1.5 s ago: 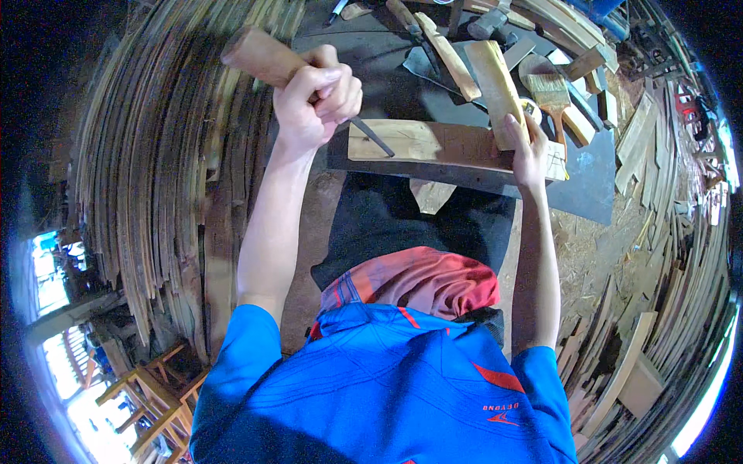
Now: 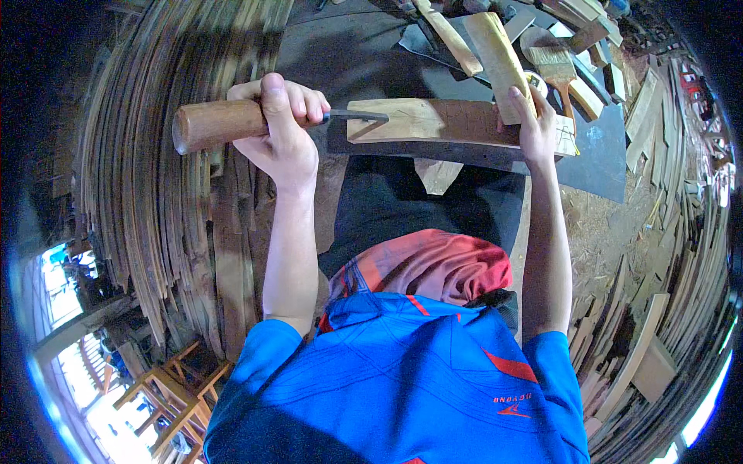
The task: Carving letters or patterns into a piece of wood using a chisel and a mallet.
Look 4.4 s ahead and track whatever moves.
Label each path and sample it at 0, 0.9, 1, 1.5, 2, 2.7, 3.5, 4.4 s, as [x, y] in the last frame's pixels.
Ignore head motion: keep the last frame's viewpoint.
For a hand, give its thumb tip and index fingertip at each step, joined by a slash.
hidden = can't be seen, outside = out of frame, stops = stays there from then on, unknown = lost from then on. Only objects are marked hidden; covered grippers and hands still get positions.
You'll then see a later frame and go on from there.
wooden-handled chisel: [258, 118] [260, 119] [261, 115] [274, 118] [280, 131] [264, 127] [329, 91] [374, 34]
pale wooden block mallet: [502, 67] [501, 68] [500, 67] [501, 64] [503, 64] [501, 63] [516, 29] outside
left hand: [272, 78]/[272, 87] [269, 76]/[267, 88] [271, 74]/[270, 87] [292, 70]/[283, 82] [283, 81]/[289, 108] [271, 79]/[264, 94] [397, 83]/[382, 95] [429, 52]/[404, 55]
right hand: [510, 89]/[508, 88] [511, 90]/[507, 90] [511, 89]/[508, 90] [511, 89]/[508, 88] [508, 89]/[505, 89] [510, 89]/[502, 88] [543, 69]/[540, 61] [668, 93]/[656, 65]

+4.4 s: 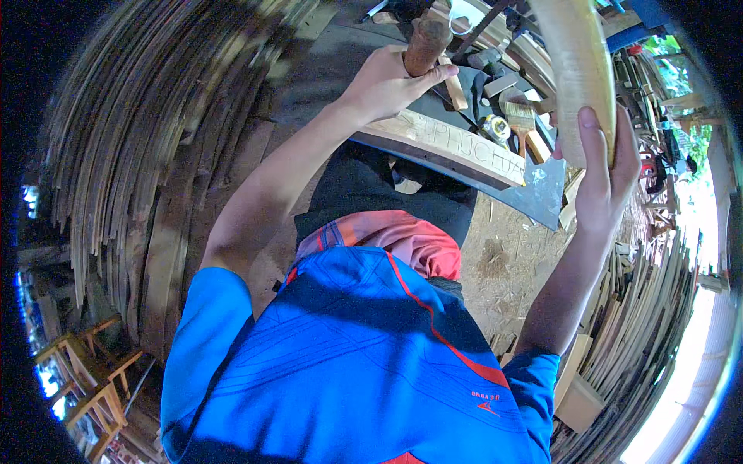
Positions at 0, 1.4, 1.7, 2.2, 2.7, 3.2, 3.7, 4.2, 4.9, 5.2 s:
wooden-handled chisel: [423, 55] [424, 60] [425, 63] [383, 50] [366, 50] [380, 58] [386, 62] [390, 63] [394, 58] [396, 58]
pale wooden block mallet: [578, 72] [486, 49] [479, 46] [556, 47] [478, 104] [472, 103] stops
left hand: [456, 78]/[430, 76] [455, 72]/[431, 79] [457, 74]/[433, 79] [420, 46]/[406, 68] [401, 38]/[392, 65] [418, 54]/[404, 76] [420, 58]/[405, 71] [425, 57]/[409, 75] [427, 54]/[411, 71] [429, 54]/[414, 70]
right hand: [585, 108]/[585, 104] [538, 83]/[557, 63] [505, 94]/[522, 74] [559, 81]/[546, 71] [483, 119]/[474, 121] [476, 118]/[466, 121] stops

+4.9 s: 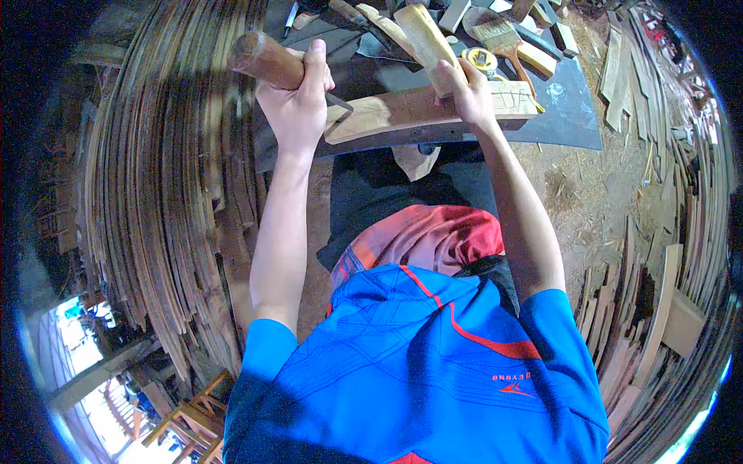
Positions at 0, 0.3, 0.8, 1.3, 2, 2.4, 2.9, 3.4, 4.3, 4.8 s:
wooden-handled chisel: [293, 74] [294, 73] [295, 72] [301, 72] [309, 73] [344, 42] [360, 44] [347, 47] [339, 46] [295, 61]
pale wooden block mallet: [431, 49] [429, 49] [431, 49] [431, 50] [432, 49] [437, 50] [444, 45] outside outside outside
right hand: [440, 65]/[439, 70] [440, 64]/[437, 70] [441, 63]/[438, 69] [440, 64]/[437, 69] [443, 64]/[441, 68] [454, 65]/[446, 76] [457, 59]/[453, 60] outside [385, 15]/outside outside

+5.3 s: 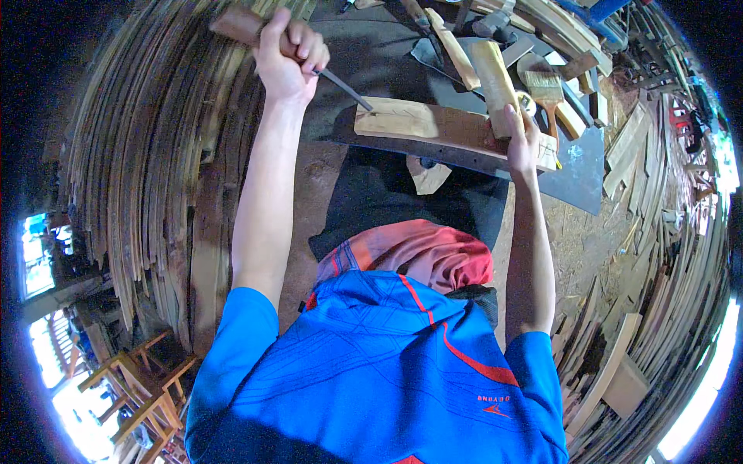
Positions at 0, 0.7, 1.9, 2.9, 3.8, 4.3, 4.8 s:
wooden-handled chisel: [297, 55] [337, 51] [389, 40] [384, 38] [392, 40] [311, 51] [352, 39]
pale wooden block mallet: [497, 89] [494, 87] [494, 87] [493, 87] [617, 39] [489, 44] [484, 69]
left hand: [277, 12]/[294, 41] [364, 21]/[356, 43] [430, 32]/[407, 39] [425, 32]/[403, 43] [431, 43]/[416, 55] [335, 31]/[340, 39] [375, 22]/[386, 1]
right hand: [510, 106]/[500, 104] [507, 108]/[496, 106] [508, 108]/[495, 110] [505, 105]/[495, 108] [537, 41]/outside [500, 73]/[501, 65] [496, 87]/[485, 89]

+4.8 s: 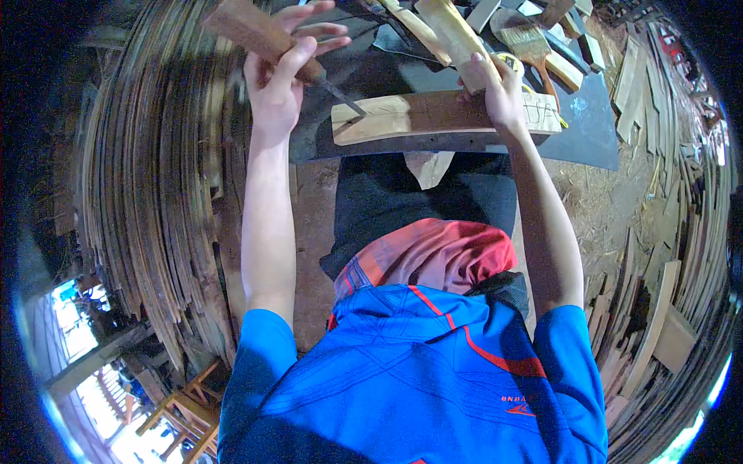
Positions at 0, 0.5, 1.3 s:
wooden-handled chisel: [290, 58] [303, 44] [332, 48]
left hand: [306, 32]/[311, 5] [329, 11]/[324, 17] [358, 5]/[346, 20]

